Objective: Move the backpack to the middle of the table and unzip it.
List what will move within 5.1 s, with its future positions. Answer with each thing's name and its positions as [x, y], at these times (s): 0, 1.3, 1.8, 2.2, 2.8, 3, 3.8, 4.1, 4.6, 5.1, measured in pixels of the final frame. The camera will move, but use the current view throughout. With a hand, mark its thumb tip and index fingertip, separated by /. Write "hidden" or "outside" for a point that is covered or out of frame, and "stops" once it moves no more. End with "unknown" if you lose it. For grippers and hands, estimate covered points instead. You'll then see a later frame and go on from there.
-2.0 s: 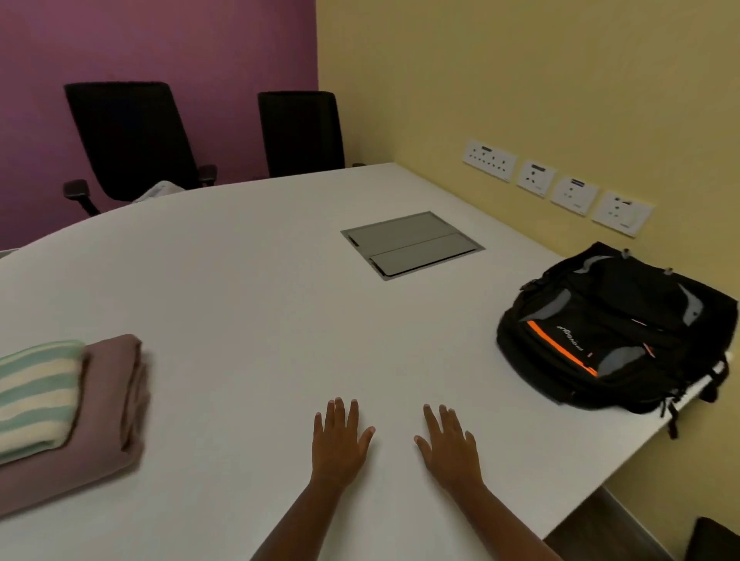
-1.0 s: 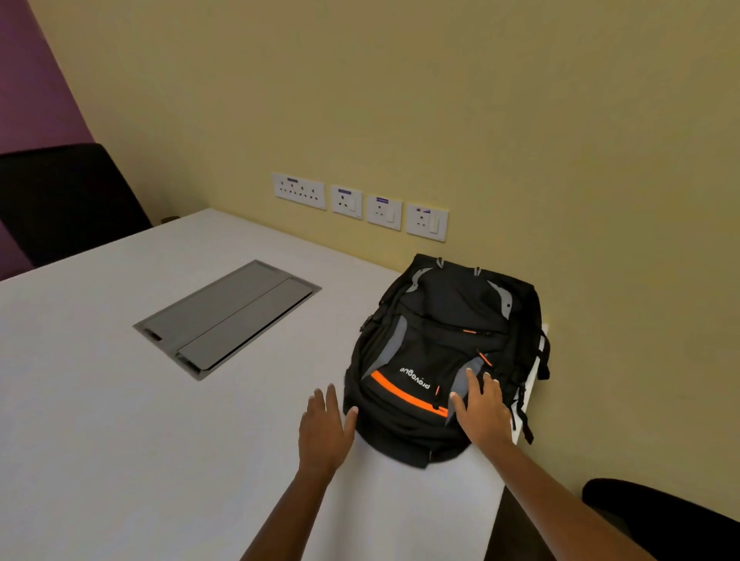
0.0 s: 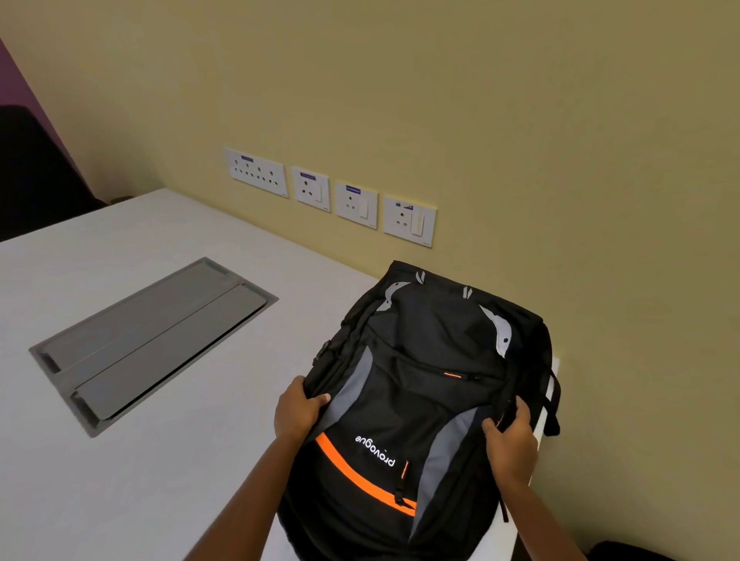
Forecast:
black backpack with orange stripe: [416, 411] outside outside outside outside outside outside outside outside outside
left hand: [326, 394]/[312, 388] outside outside outside outside outside outside outside outside outside
right hand: [490, 420]/[518, 401] outside outside outside outside outside outside outside outside outside

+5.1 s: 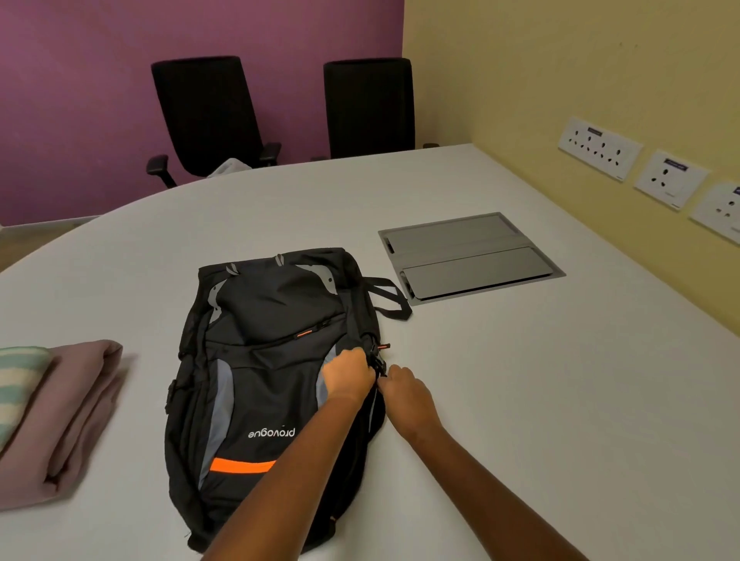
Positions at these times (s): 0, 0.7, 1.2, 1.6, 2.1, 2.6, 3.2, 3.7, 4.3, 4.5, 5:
black backpack with orange stripe: [272, 387] [289, 372] [291, 375] [292, 372] [287, 375] [289, 380] [295, 377] [296, 375] [305, 389] [298, 391] [298, 387]
left hand: [365, 359]/[356, 358] [392, 360]/[375, 359] [380, 405]/[375, 415] [378, 385]/[371, 397] [340, 466]/[325, 486] [324, 468]/[324, 483] [263, 539]/outside [205, 510]/[213, 518] [137, 405]/[140, 421] [137, 384]/[140, 397] [157, 438]/[163, 435]
right hand: [383, 388]/[385, 374] [419, 509]/[408, 470] [410, 514]/[398, 481] outside/[366, 532] [338, 533]/[334, 515] [254, 551]/[265, 526] outside [268, 560]/[262, 548] [210, 354]/[214, 345] [219, 353]/[219, 352] [209, 469]/[217, 468]

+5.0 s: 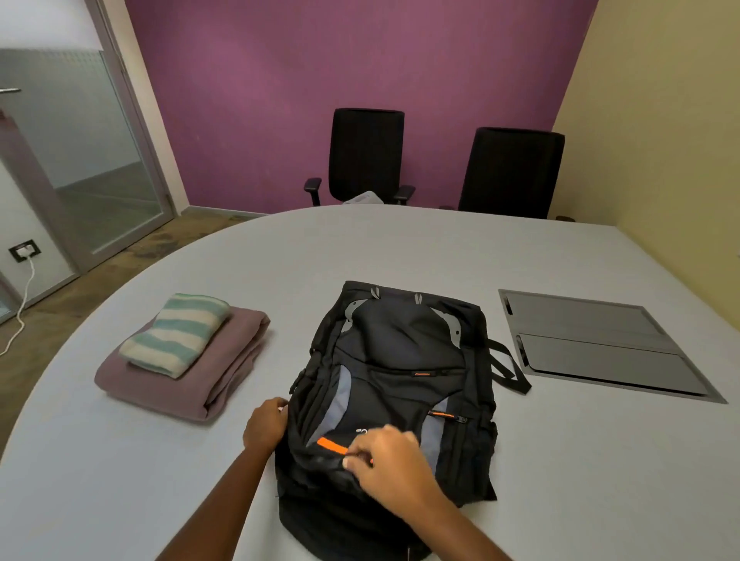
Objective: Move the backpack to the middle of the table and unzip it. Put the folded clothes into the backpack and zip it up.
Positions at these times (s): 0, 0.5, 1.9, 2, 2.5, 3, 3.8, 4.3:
black backpack with orange stripe: [391, 411] [396, 410] [427, 397] [427, 397] [427, 397] [427, 397] [371, 483] [372, 390]
folded striped towel and mauve hoodie stack: [185, 353] [185, 353] [191, 360] [190, 361] [195, 370] [208, 367] [365, 404] [463, 475]
left hand: [285, 407]/[285, 405] [260, 412]/[265, 413] [162, 326]/[174, 336] [162, 325]/[174, 336] [161, 331]/[177, 340] [158, 326]/[189, 332] [282, 422]/[281, 428] [360, 479]/[362, 465]
right hand: [343, 449]/[343, 451] [312, 466]/[336, 485] [169, 329]/[246, 354] [170, 336]/[243, 355] [183, 354]/[201, 367] [197, 366]/[217, 370] [366, 438]/[376, 419] [476, 546]/[480, 511]

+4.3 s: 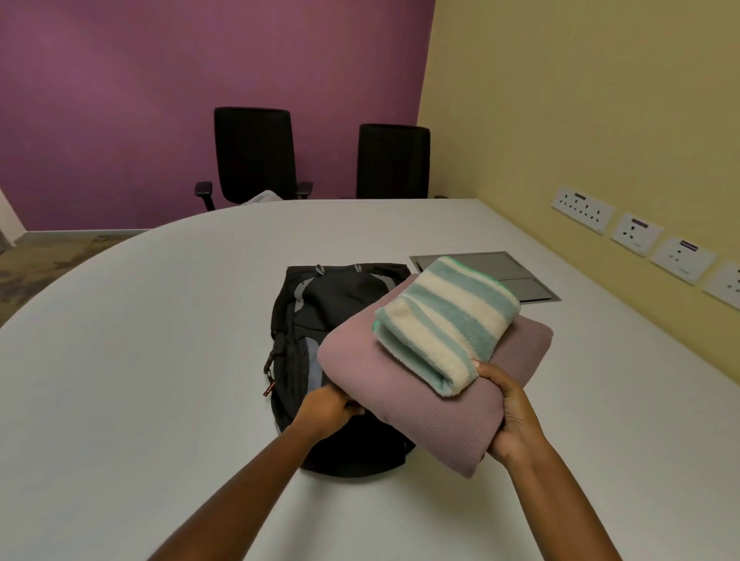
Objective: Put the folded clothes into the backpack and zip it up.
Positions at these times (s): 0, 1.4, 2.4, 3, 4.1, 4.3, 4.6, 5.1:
black backpack with orange stripe: [330, 359] [354, 337] [358, 321] [362, 340] [357, 343] [360, 346] [359, 348] [351, 354]
folded striped towel and mauve hoodie stack: [439, 353] [379, 372] [373, 351] [367, 324] hidden hidden hidden hidden
left hand: [360, 400]/[355, 394] [374, 257]/[381, 263] [362, 225]/[367, 243] [372, 211]/[370, 239] [403, 375]/[400, 386] [367, 373]/[368, 374] [331, 373]/[297, 347] [276, 352]/[258, 350]
right hand: [464, 370]/[456, 365] [389, 418]/[426, 387] [348, 417]/[360, 349] [344, 346]/[344, 298] [412, 343]/[417, 333] [406, 368]/[416, 343] [397, 377]/[421, 345] [335, 404]/[376, 365]

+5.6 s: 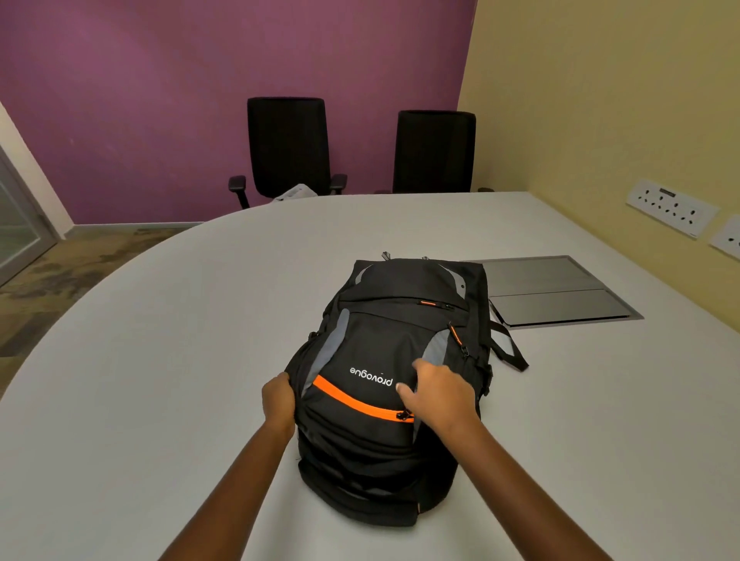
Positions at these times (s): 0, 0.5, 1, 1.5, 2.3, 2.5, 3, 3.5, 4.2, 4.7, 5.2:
left hand: [286, 383]/[295, 385] [286, 389]/[297, 389] [308, 362]/[312, 354] [300, 365]/[303, 370] [283, 388]/[285, 388] [285, 393]/[286, 392] [284, 438]/[283, 440] [294, 458]/[289, 472] [302, 439]/[297, 456] [287, 428]/[286, 416] [401, 507]/[390, 505]
right hand: [400, 377]/[414, 367] [336, 355]/[343, 332] [318, 335]/[321, 325] [313, 336]/[315, 333] [285, 416]/[306, 407] [288, 436]/[313, 421] [303, 428]/[303, 391] [307, 478]/[297, 471] [313, 493]/[313, 490] [405, 503]/[399, 510] [423, 506]/[406, 505]

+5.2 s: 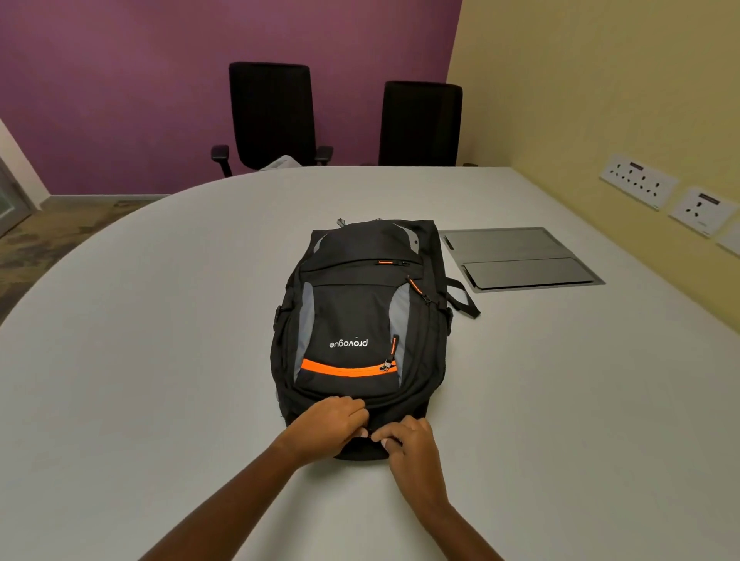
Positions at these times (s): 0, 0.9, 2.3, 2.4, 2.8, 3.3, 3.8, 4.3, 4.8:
black backpack with orange stripe: [361, 330] [363, 328] [347, 331] [346, 329] [344, 332] [349, 319] stops
left hand: [367, 431]/[357, 430] [420, 411]/[415, 384] [421, 357]/[413, 361] [419, 354]/[410, 362] [423, 353]/[412, 359] [433, 353]/[426, 339] [398, 357]/[398, 357] [392, 393]/[380, 410] [429, 460]/[404, 471]
right hand: [387, 432]/[372, 432] [440, 411]/[436, 404] [450, 350]/[448, 350] [453, 346]/[451, 346] [454, 331]/[451, 333] [430, 320]/[435, 309] [406, 343]/[405, 331] [409, 402]/[405, 368] [467, 501]/[452, 437]

